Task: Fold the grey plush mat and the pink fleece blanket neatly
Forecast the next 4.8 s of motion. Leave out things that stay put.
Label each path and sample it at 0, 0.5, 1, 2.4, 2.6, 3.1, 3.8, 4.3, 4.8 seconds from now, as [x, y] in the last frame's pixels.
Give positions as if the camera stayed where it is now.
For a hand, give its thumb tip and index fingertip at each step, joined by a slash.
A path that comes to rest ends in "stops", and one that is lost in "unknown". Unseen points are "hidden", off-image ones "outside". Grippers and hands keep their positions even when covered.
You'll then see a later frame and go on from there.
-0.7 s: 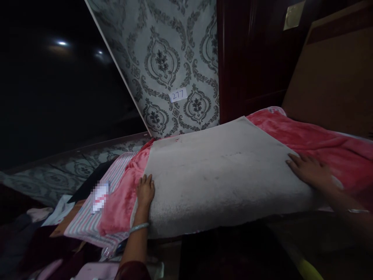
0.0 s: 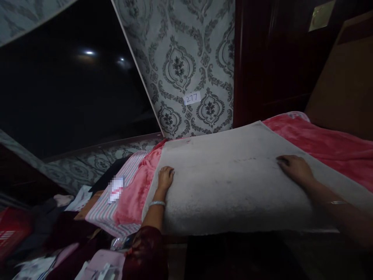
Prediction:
grey plush mat: [232, 176] [220, 175] [219, 171] [217, 169] [218, 168] [220, 170] [220, 172] [219, 177] [217, 178]
left hand: [173, 172]/[175, 169] [172, 168]/[173, 168] [171, 165]/[172, 168] [165, 163]/[167, 167] [165, 163]/[167, 167] [165, 164]/[167, 167] [170, 165]/[169, 171] [172, 171]/[170, 174] [157, 177]/[159, 176]
right hand: [280, 160]/[277, 159] [275, 158]/[271, 157] [281, 154]/[278, 152] [253, 159]/[251, 159] [254, 157]/[253, 159] [257, 154]/[253, 158] [262, 156]/[255, 156] [262, 160]/[255, 160] [261, 160]/[255, 161]

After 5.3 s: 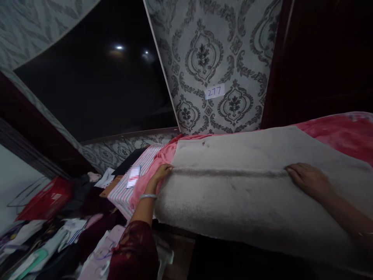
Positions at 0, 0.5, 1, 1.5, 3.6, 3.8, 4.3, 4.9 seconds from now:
grey plush mat: [233, 182] [232, 182] [236, 180] [237, 176] [239, 174] [239, 174] stops
left hand: [171, 169]/[173, 171] [170, 168]/[171, 170] [190, 167]/[189, 167] stops
right hand: [287, 169]/[284, 171] [282, 171]/[283, 171] [279, 168]/[279, 168] [309, 163]/[303, 160] [351, 162]/[344, 147] [358, 158]/[346, 150] [357, 165]/[343, 153] [345, 163]/[333, 161]

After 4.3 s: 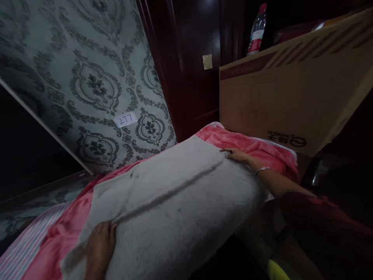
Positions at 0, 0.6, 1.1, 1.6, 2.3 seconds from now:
grey plush mat: [175, 199] [176, 199] [180, 204] [183, 218] [166, 245]
left hand: [115, 223]/[114, 229] [115, 224]/[114, 228] [105, 237]/[104, 237] [61, 259]/[64, 255] outside
right hand: [225, 157]/[219, 152] [222, 158]/[218, 158] [224, 155]/[222, 156] [238, 149]/[235, 149] [282, 114]/[273, 107]

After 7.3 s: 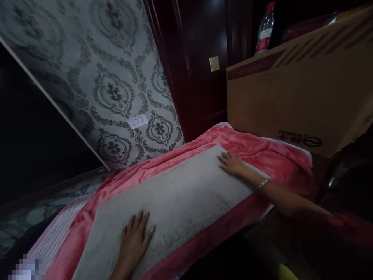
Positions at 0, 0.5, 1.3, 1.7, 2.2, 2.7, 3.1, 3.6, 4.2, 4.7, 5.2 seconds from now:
left hand: [150, 225]/[149, 212] [160, 198]/[158, 188] [126, 203]/[127, 200] [154, 204]/[151, 194] [114, 209]/[110, 207] [140, 205]/[136, 197] [138, 204]/[136, 196] [138, 203]/[135, 196] [182, 192]/[181, 181] [133, 199]/[133, 192] [115, 203]/[111, 200]
right hand: [217, 165]/[216, 158] [206, 163]/[204, 158] [200, 162]/[202, 158] [164, 199]/[161, 189] [165, 198]/[162, 189] [173, 185]/[170, 178] [205, 158]/[204, 153] [210, 153]/[211, 149] [192, 181]/[190, 173] stops

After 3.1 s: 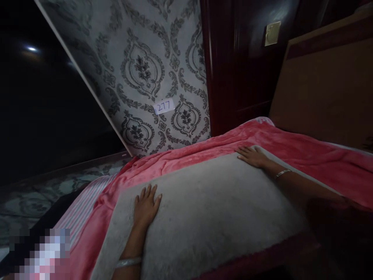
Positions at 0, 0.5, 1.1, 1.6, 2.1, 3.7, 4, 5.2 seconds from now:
grey plush mat: [207, 206] [207, 206] [207, 206] [207, 206] [207, 206] [211, 205] [201, 201] [217, 213]
left hand: [159, 196]/[156, 186] [159, 195]/[155, 186] [212, 194]/[208, 179] [152, 189]/[152, 181] [135, 190]/[131, 185] [113, 234]/[111, 236] [114, 230]/[110, 236] [117, 231]/[120, 222]
right hand: [237, 157]/[234, 150] [246, 151]/[246, 146] [222, 181]/[218, 171] [224, 183]/[218, 172] [225, 183]/[219, 172] [254, 179]/[248, 169] [295, 178]/[290, 167] [252, 181]/[246, 175]

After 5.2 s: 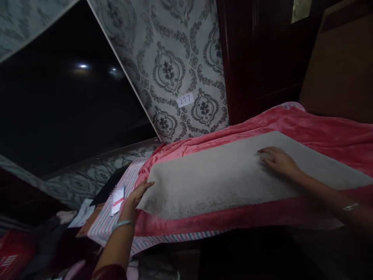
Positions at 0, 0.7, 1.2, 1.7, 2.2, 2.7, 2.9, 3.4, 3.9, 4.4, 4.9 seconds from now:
grey plush mat: [224, 175] [255, 165] [251, 166] [255, 167] [256, 167] [258, 169] [257, 169] [254, 167] stops
left hand: [157, 181]/[158, 178] [230, 165]/[228, 162] [191, 172]/[188, 167] [197, 172]/[190, 167] [197, 174]/[191, 167] [198, 174]/[191, 166] [200, 175]/[192, 166] [203, 178]/[195, 168] [222, 194]/[215, 179] [220, 195]/[215, 180] [218, 192]/[214, 179]
right hand: [261, 157]/[257, 153] [235, 159]/[231, 162] [229, 162]/[227, 160] [236, 162]/[236, 162] [239, 162]/[240, 161] [243, 165]/[244, 161] [246, 170]/[245, 160] [221, 172]/[218, 160] [198, 163]/[193, 156] [202, 161]/[198, 155] [221, 152]/[220, 146]

